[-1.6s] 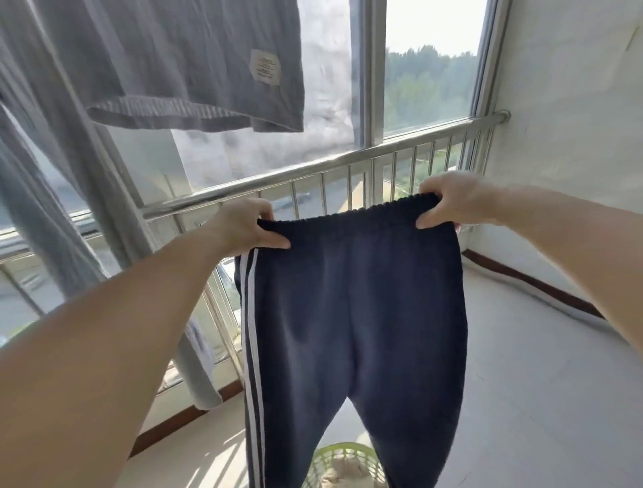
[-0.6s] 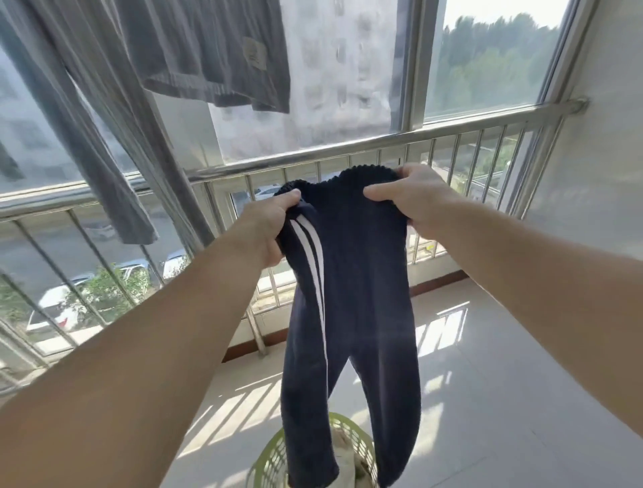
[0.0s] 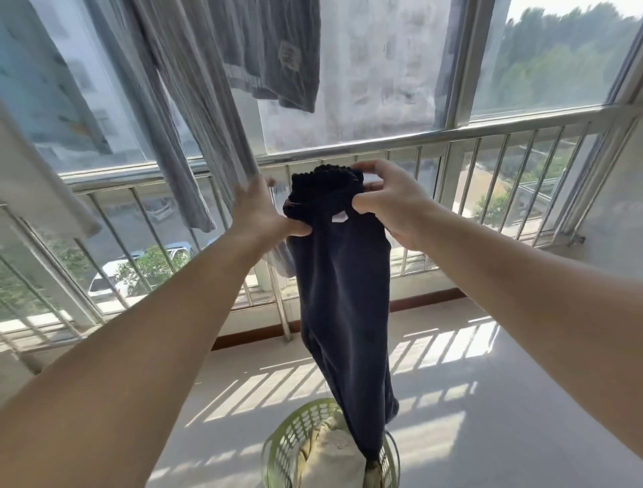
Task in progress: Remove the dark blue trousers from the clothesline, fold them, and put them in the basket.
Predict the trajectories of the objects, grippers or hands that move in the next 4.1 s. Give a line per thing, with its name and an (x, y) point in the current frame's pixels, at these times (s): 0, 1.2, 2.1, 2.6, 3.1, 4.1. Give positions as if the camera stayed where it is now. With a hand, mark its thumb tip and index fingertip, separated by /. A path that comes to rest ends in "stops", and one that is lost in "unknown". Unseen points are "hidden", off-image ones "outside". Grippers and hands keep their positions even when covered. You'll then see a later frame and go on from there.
dark blue trousers with white stripes: (344, 297) (311, 307) (292, 482) (312, 445) (330, 404) (328, 471)
left hand: (308, 227)/(278, 183) (303, 251)/(299, 233) (276, 466)/(286, 449) (302, 418)/(310, 405) (323, 379)/(325, 363) outside
right hand: (354, 211)/(343, 173) (335, 246)/(335, 223) (332, 465)/(329, 443) (340, 413)/(339, 403) (355, 361)/(347, 351) outside

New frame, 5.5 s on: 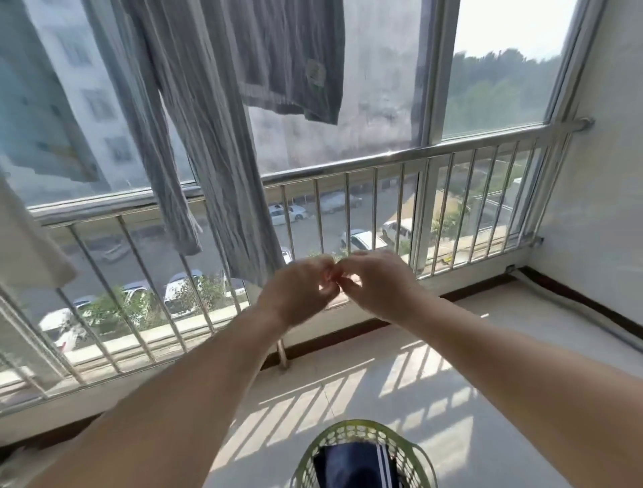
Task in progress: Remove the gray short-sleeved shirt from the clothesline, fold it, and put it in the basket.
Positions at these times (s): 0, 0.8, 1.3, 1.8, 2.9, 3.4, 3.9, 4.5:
gray short-sleeved shirt: (286, 55) (286, 55) (286, 55) outside outside outside (316, 32) (346, 169)
left hand: (340, 276)/(339, 273) outside outside outside outside outside outside (343, 70)/(340, 60)
right hand: (333, 274)/(328, 273) outside outside outside outside outside outside (337, 39)/(337, 56)

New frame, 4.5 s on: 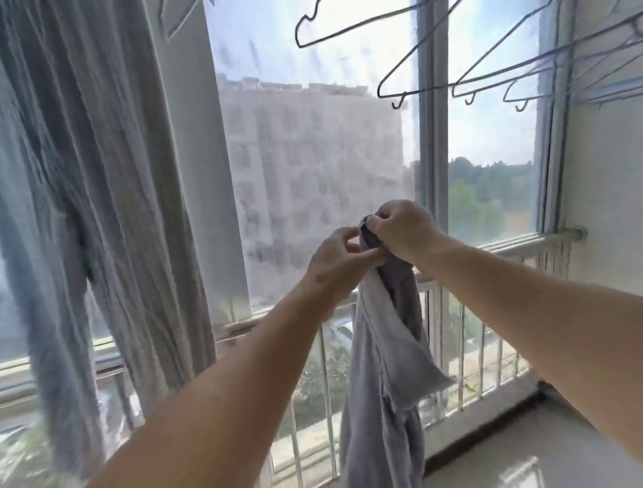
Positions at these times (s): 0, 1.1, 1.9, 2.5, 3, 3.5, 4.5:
gray short-sleeved shirt: (387, 367) outside outside outside outside outside outside
left hand: (385, 253)/(375, 236) (444, 461)/(453, 472) (410, 439)/(425, 473) outside (451, 457)/(450, 465) (470, 467)/(471, 469) outside/(493, 471)
right hand: (370, 213)/(368, 229) (548, 360)/(511, 361) outside (532, 430)/(532, 435) (564, 453)/(546, 428) (546, 475)/(534, 440) (482, 474)/(468, 463)

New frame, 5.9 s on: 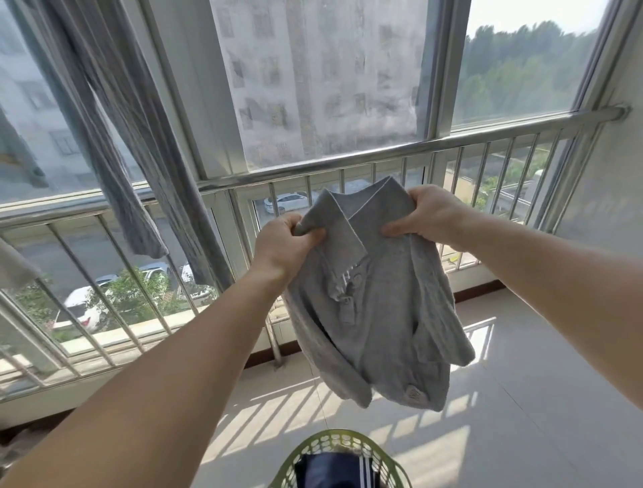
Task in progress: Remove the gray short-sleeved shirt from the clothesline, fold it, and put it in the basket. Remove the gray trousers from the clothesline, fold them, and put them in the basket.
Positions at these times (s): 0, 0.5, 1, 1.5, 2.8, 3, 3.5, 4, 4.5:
gray short-sleeved shirt: (374, 297) (349, 324) (350, 341) (347, 415) outside outside outside (294, 468) hidden
left hand: (326, 228)/(318, 234) (330, 245)/(334, 252) (326, 295)/(320, 279) (337, 381)/(341, 359) outside outside/(292, 474) outside/(305, 475) (298, 369)/(307, 356) (279, 225)/(284, 211)
right hand: (377, 235)/(381, 217) (346, 244)/(350, 243) (353, 290)/(342, 280) (358, 391)/(343, 373) outside outside/(331, 472) (323, 486)/(324, 477) (297, 362)/(293, 366) (267, 231)/(261, 228)

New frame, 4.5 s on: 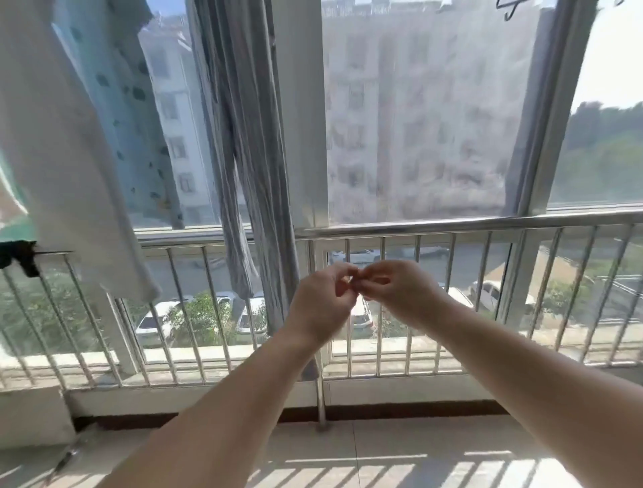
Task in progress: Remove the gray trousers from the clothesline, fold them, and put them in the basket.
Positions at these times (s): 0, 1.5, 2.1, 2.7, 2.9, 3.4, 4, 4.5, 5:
gray trousers: (246, 166) (245, 68) (239, 55) (249, 52) (249, 66) (262, 139) (257, 125) (291, 202) (315, 344)
left hand: (361, 284)/(367, 271) outside outside outside outside (217, 45)/(221, 12) outside (258, 89)/(261, 92) (302, 259)/(303, 263)
right hand: (349, 287)/(344, 284) outside outside outside outside (240, 1)/outside (247, 6)/outside (317, 100)/(324, 85) (383, 281)/(385, 267)

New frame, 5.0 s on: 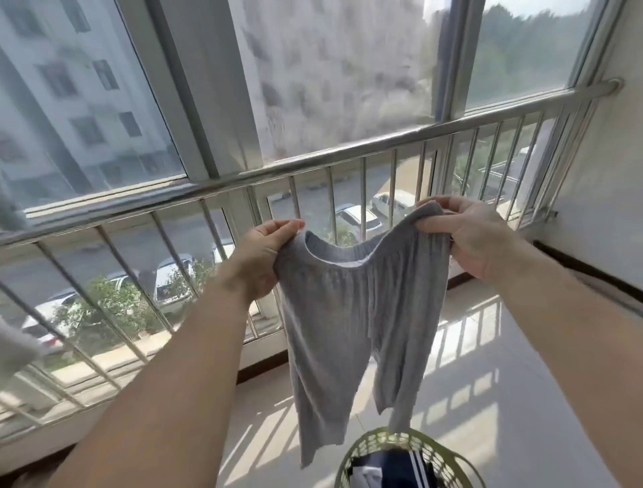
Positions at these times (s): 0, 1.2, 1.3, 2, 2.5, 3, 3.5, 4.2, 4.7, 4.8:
gray trousers: (357, 322) (457, 423) (454, 420) (444, 396) (450, 410) (475, 401) (477, 392) (513, 468) outside outside
left hand: (305, 224)/(304, 228) (432, 413)/(406, 390) (427, 427)/(405, 388) (402, 338)/(409, 342) (422, 357)/(418, 352) (444, 369)/(444, 341) (452, 348)/(443, 330) (487, 459)/(474, 440) outside outside
right hand: (415, 226)/(416, 208) (483, 371)/(484, 368) (481, 366)/(483, 365) (439, 324)/(444, 323) (448, 363)/(441, 353) (485, 338)/(478, 322) (495, 321)/(492, 302) (544, 442)/(537, 419) outside outside

